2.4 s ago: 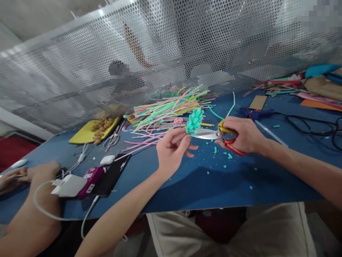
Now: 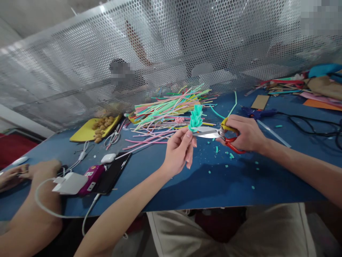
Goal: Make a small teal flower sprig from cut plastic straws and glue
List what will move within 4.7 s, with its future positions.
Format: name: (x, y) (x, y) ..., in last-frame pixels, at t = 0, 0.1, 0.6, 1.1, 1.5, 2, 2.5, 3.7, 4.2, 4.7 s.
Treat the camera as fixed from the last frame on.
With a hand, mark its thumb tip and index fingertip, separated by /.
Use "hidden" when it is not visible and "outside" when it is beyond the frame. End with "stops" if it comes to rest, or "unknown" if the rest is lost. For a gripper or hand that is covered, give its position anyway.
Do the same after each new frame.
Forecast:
scissors with red and yellow handles: (221, 133) (220, 133) (223, 132) (224, 128) (223, 129) (227, 130) (225, 130) (227, 128) stops
left hand: (193, 132)/(193, 137) (192, 133)/(193, 135) (190, 132)/(191, 138) (189, 130)/(187, 137) (189, 131)/(187, 138) (191, 132)/(190, 142) (193, 134)/(192, 139) (197, 136)/(197, 140) (189, 133)/(188, 130) (188, 132)/(189, 131)
right hand: (222, 138)/(227, 133) (221, 138)/(228, 133) (220, 140)/(228, 132) (222, 134)/(229, 127) (222, 135)/(230, 131) (226, 133)/(232, 129) (227, 133)/(232, 129) (228, 133)/(241, 135) (223, 134)/(232, 128) (225, 133)/(231, 128)

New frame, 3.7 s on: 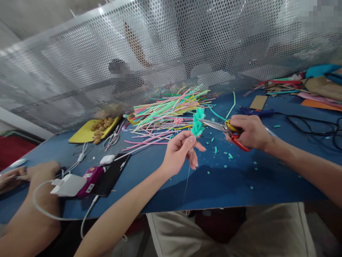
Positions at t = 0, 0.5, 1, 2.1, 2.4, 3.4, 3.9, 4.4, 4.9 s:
teal straw flower sprig on wire stem: (198, 124) (192, 118) (192, 118) (198, 122) (200, 122) (200, 120) (210, 133) (209, 136) (188, 121)
scissors with red and yellow handles: (226, 128) (224, 126) (223, 128) (223, 130) (225, 132) (234, 117) (241, 110) (238, 119) (225, 128)
left hand: (195, 137)/(195, 141) (187, 133)/(187, 130) (187, 133)/(188, 132) (190, 138)/(190, 135) (192, 140)/(192, 137) (193, 138)/(193, 130) (198, 144)/(202, 138) (204, 145)/(205, 151) (190, 134)/(189, 138)
right hand: (226, 133)/(239, 135) (222, 134)/(230, 129) (224, 133)/(230, 128) (225, 135)/(233, 132) (228, 135)/(234, 133) (223, 127)/(224, 123) (222, 130)/(220, 124) (219, 132)/(218, 128) (224, 135)/(235, 131)

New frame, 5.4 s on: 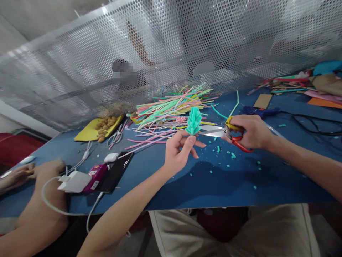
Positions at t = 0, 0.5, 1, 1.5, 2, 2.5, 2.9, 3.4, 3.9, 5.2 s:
teal straw flower sprig on wire stem: (193, 121) (199, 124) (204, 125) (204, 126) (205, 126) (206, 127) (200, 125) (196, 123) (193, 124) (204, 131)
scissors with red and yellow handles: (226, 131) (226, 134) (227, 136) (226, 136) (227, 136) (229, 138) (231, 124) (229, 125) (228, 128) (232, 131)
left hand: (193, 138)/(194, 140) (196, 142)/(196, 144) (198, 144)/(198, 147) (200, 145)/(198, 150) (201, 146)/(199, 150) (201, 147)/(200, 151) (197, 141)/(199, 141) (193, 139)/(198, 138) (191, 141)/(196, 140) (197, 147)/(199, 148)
right hand: (226, 136)/(234, 133) (229, 136)/(233, 134) (230, 136)/(233, 132) (230, 136)/(232, 132) (230, 135)/(234, 132) (234, 135)/(237, 134) (230, 131)/(245, 132) (228, 132)/(237, 128) (229, 134)/(236, 130) (233, 131)/(237, 127)

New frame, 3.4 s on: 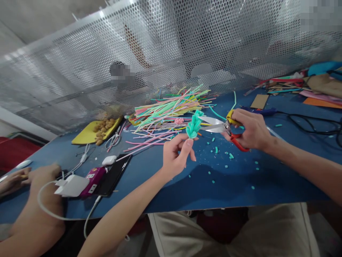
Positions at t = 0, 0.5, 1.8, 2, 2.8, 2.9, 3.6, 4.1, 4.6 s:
teal straw flower sprig on wire stem: (194, 125) (191, 125) (202, 133) (201, 133) (206, 137) (205, 136) (197, 126) (195, 122) (197, 123)
scissors with red and yellow handles: (227, 126) (226, 129) (230, 132) (227, 134) (232, 137) (231, 136) (225, 130) (227, 118) (227, 122)
left hand: (191, 141)/(196, 140) (189, 143)/(194, 141) (195, 148)/(197, 149) (195, 148)/(197, 149) (200, 153)/(201, 153) (199, 152)/(201, 152) (197, 139)/(200, 141) (191, 133)/(198, 137) (192, 134)/(196, 141)
right hand: (226, 133)/(234, 129) (227, 135)/(234, 131) (231, 132)/(235, 127) (227, 135)/(232, 131) (234, 133)/(239, 132) (233, 133)/(238, 132) (229, 135)/(236, 137) (224, 125)/(234, 125) (230, 122)/(232, 120)

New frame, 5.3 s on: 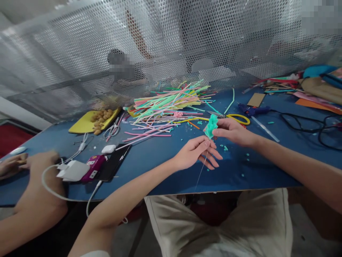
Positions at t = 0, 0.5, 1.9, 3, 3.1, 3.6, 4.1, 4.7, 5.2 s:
teal straw flower sprig on wire stem: (211, 127) (253, 91) (243, 86) (246, 85) (247, 84) (219, 111) (203, 114) (186, 112) (185, 112)
scissors with red and yellow handles: (225, 117) (225, 117) (225, 117) (225, 117) (225, 117) (224, 117) (224, 117) (225, 115) (229, 110)
small teal straw clippings: (225, 148) (225, 148) (190, 130) (183, 127) (182, 125) (174, 127) stops
left hand: (212, 142)/(214, 149) (232, 185)/(242, 175) (249, 211)/(262, 182) (192, 169)/(203, 150) (189, 150)/(195, 135) (220, 129)/(224, 136) (201, 128)/(202, 132) (188, 123)/(191, 129) (186, 123)/(187, 131)
right hand: (212, 134)/(210, 135) (253, 91)/(255, 97) (240, 97)/(235, 95) (239, 103)/(235, 91) (242, 102)/(237, 92) (219, 123)/(211, 118) (227, 121)/(225, 116) (232, 122)/(237, 119) (224, 122)/(234, 114)

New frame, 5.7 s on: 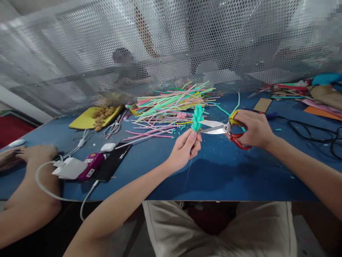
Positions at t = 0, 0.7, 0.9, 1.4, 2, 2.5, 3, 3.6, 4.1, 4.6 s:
teal straw flower sprig on wire stem: (198, 119) (198, 119) (199, 120) (205, 124) (206, 125) (201, 121) (199, 119) (214, 136) (208, 137) (208, 136)
scissors with red and yellow handles: (227, 128) (225, 130) (226, 131) (227, 135) (228, 135) (231, 125) (228, 119) (225, 123) stops
left hand: (196, 133)/(199, 141) (195, 133)/(199, 142) (197, 134)/(200, 144) (198, 138)/(201, 147) (198, 140)/(202, 149) (197, 134)/(201, 143) (194, 129)/(196, 139) (201, 140)/(200, 141) (204, 144)/(203, 134) (201, 142)/(197, 143)
right hand: (231, 133)/(235, 128) (231, 135)/(233, 129) (230, 136)/(234, 131) (227, 137)/(235, 135) (230, 137)/(235, 135) (231, 131)/(244, 133) (230, 126)/(237, 125) (221, 143)/(212, 126) (215, 140)/(211, 133) (219, 140)/(212, 129)

